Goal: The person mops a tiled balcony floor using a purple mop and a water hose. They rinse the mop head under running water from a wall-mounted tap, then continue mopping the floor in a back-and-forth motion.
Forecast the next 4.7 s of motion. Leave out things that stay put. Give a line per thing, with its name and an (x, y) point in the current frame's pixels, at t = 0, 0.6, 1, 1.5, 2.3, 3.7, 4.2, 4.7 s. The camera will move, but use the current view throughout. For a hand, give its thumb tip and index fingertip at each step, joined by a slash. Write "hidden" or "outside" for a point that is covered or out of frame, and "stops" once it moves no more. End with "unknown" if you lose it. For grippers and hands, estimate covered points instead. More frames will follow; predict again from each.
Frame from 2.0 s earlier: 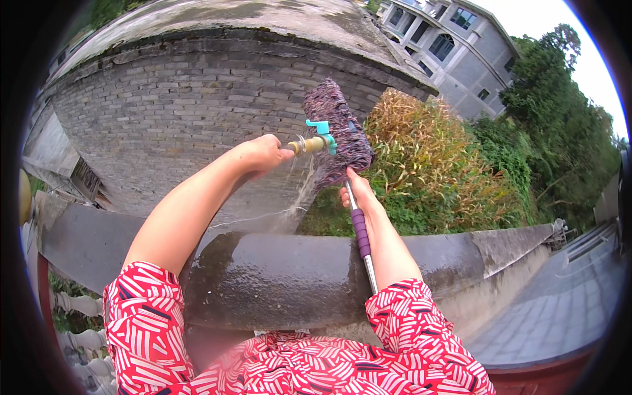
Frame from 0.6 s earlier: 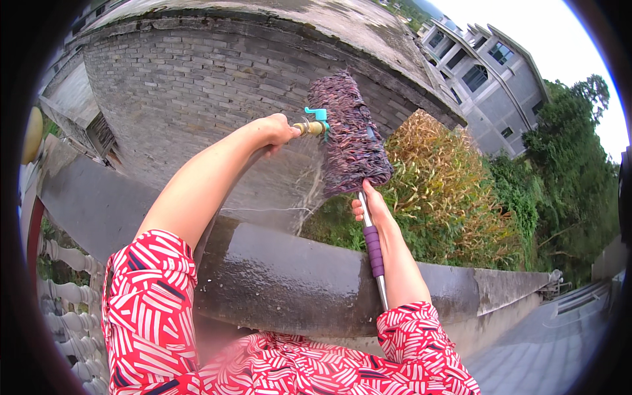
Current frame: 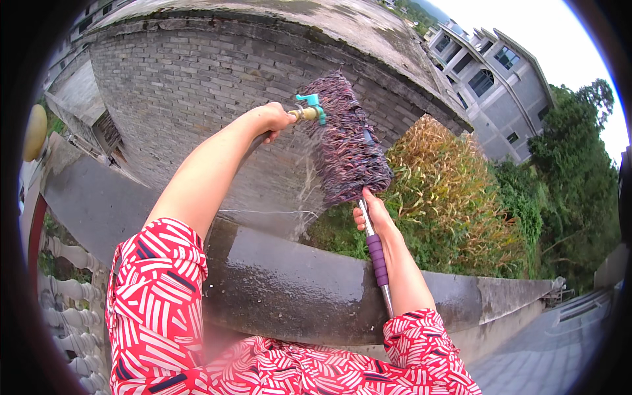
purple flat mop: (350, 148) (347, 149) (337, 154) (336, 157) (320, 159) (340, 157) (347, 155) (352, 154)
black hose with teal tap nozzle: (295, 116) (284, 121) (267, 104) (255, 114) (232, 102) (265, 111) (283, 123) (293, 133)
left hand: (297, 120)/(281, 130) (286, 123)/(273, 134) (270, 108)/(258, 119) (257, 115)/(246, 127) (235, 101)/(226, 114) (266, 112)/(257, 124) (284, 124)/(274, 136) (294, 134)/(283, 146)
right hand: (365, 189)/(359, 201) (363, 193)/(359, 201) (359, 200)/(355, 208) (362, 207)/(359, 215) (361, 214)/(362, 223) (362, 205)/(361, 214) (364, 199)/(361, 207) (363, 191)/(360, 201)

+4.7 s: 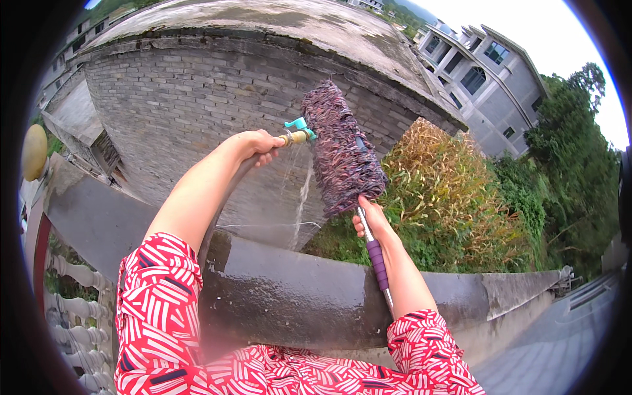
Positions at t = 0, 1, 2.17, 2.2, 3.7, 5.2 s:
purple flat mop: (346, 158) (365, 148) (345, 160) (346, 160) (316, 179) (364, 153)
black hose with teal tap nozzle: (283, 140) (308, 168) (269, 107) (265, 106) (204, 92) (286, 126)
left hand: (284, 141)/(274, 155) (302, 172)/(290, 183) (268, 111)/(256, 122) (264, 110)/(252, 121) (205, 94)/(194, 109) (281, 135)/(268, 143)
right hand: (360, 196)/(358, 206) (357, 178)/(355, 191) (345, 199)/(341, 204) (346, 200)/(342, 205) (343, 231)/(347, 239) (347, 189)/(342, 194)

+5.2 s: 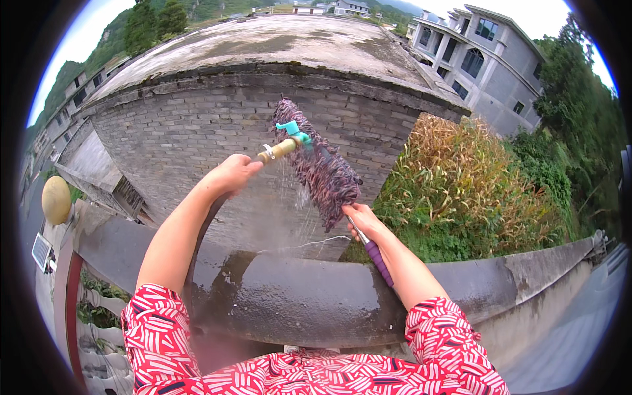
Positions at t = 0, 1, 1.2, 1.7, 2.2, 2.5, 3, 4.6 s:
purple flat mop: (326, 173) (347, 187) (344, 194) (342, 199) (336, 220) (348, 211) stops
black hose with teal tap nozzle: (266, 156) (294, 237) (289, 236) (263, 230) (264, 236) (283, 252) (305, 266) (335, 257)
left hand: (262, 166)/(252, 176) (289, 249)/(273, 251) (285, 248)/(269, 250) (261, 244)/(245, 248) (263, 249)/(247, 251) (280, 267)/(265, 265) (298, 281)/(282, 278) (327, 270)/(309, 269)
right hand: (344, 207)/(342, 212) (345, 210)/(346, 221) (344, 216)/(347, 221) (350, 227)/(348, 217) (350, 236)/(346, 223) (351, 205)/(354, 200) (335, 216)/(334, 201) (409, 165)/(391, 181)

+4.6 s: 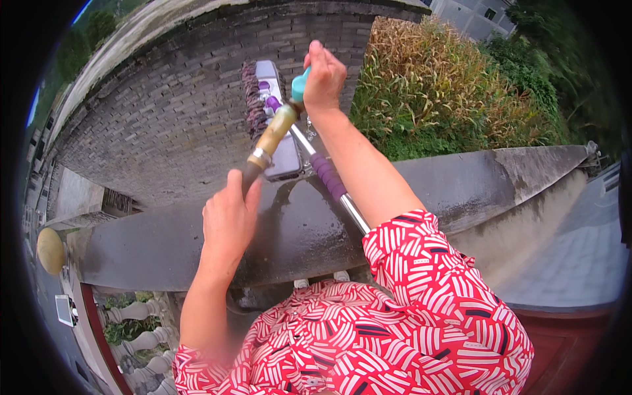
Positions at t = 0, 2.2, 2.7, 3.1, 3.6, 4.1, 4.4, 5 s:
purple flat mop: (275, 109) (144, 111) (165, 353) (205, 373) (215, 387) outside outside outside
black hose with teal tap nozzle: (256, 164) outside stops
left hand: (257, 182)/(239, 186) (275, 339)/(262, 342) (324, 381)/(319, 385) outside outside outside outside outside
right hand: (321, 43)/(309, 68) (202, 60)/(181, 41) (181, 316)/(163, 321) (205, 356)/(200, 357) (207, 374)/(206, 372) outside outside outside

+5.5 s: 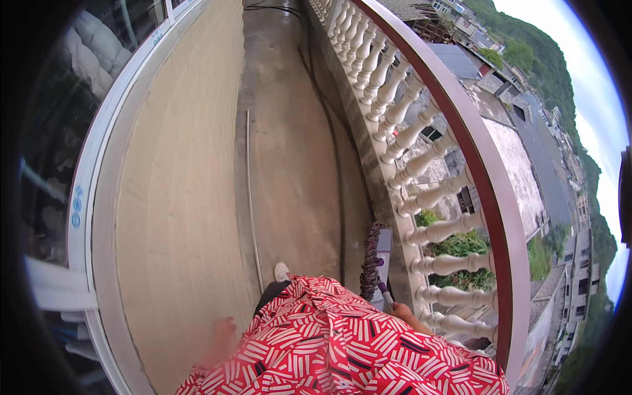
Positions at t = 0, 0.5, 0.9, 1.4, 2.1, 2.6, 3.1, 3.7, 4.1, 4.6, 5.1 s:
purple flat mop: (377, 265) (351, 193) (338, 138) (327, 85) (306, 48) (304, 28) (296, 23) (297, 14) (289, 4) outside outside
left hand: (233, 327)/(232, 316) (225, 147)/(228, 142) (204, 190)/(204, 190) (238, 60)/(240, 61) (230, 53)/(229, 58) (245, 22)/(246, 24) (254, 5)/(254, 7) (247, 6)/(247, 9) (239, 1)/(239, 3) (219, 11)/(217, 13) (202, 12)/(201, 14)
right hand: (391, 315)/(393, 309) (368, 233)/(369, 231) (353, 155)/(353, 156) (332, 99)/(334, 103) (313, 50)/(316, 53) (304, 31)/(306, 34) (298, 24)/(301, 26) (299, 15)/(300, 16) (290, 5)/(291, 5) outside outside

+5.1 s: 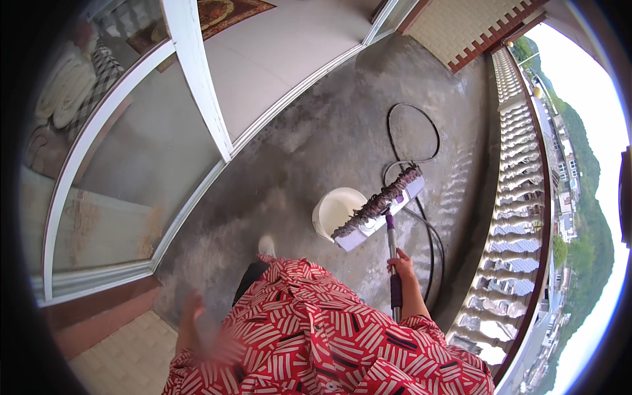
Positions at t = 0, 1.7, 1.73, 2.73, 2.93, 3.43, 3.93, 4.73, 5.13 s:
purple flat mop: (383, 210) (407, 95) (409, 95) (435, 95) (442, 97) (454, 105) (459, 114) (448, 116) (466, 116)
left hand: (201, 299)/(202, 292) (263, 62)/(265, 64) (267, 62)/(270, 64) (329, 42)/(327, 44) (348, 33)/(346, 35) (398, 28)/(396, 30) (427, 36)/(426, 40) (471, 75)/(470, 80) (475, 88)/(474, 93)
right hand: (389, 260)/(395, 246) (407, 110)/(410, 114) (409, 110)/(412, 114) (431, 96)/(432, 104) (434, 94)/(435, 103) (443, 95)/(442, 107) (448, 97)/(445, 108) (442, 93)/(434, 100) (460, 94)/(454, 105)

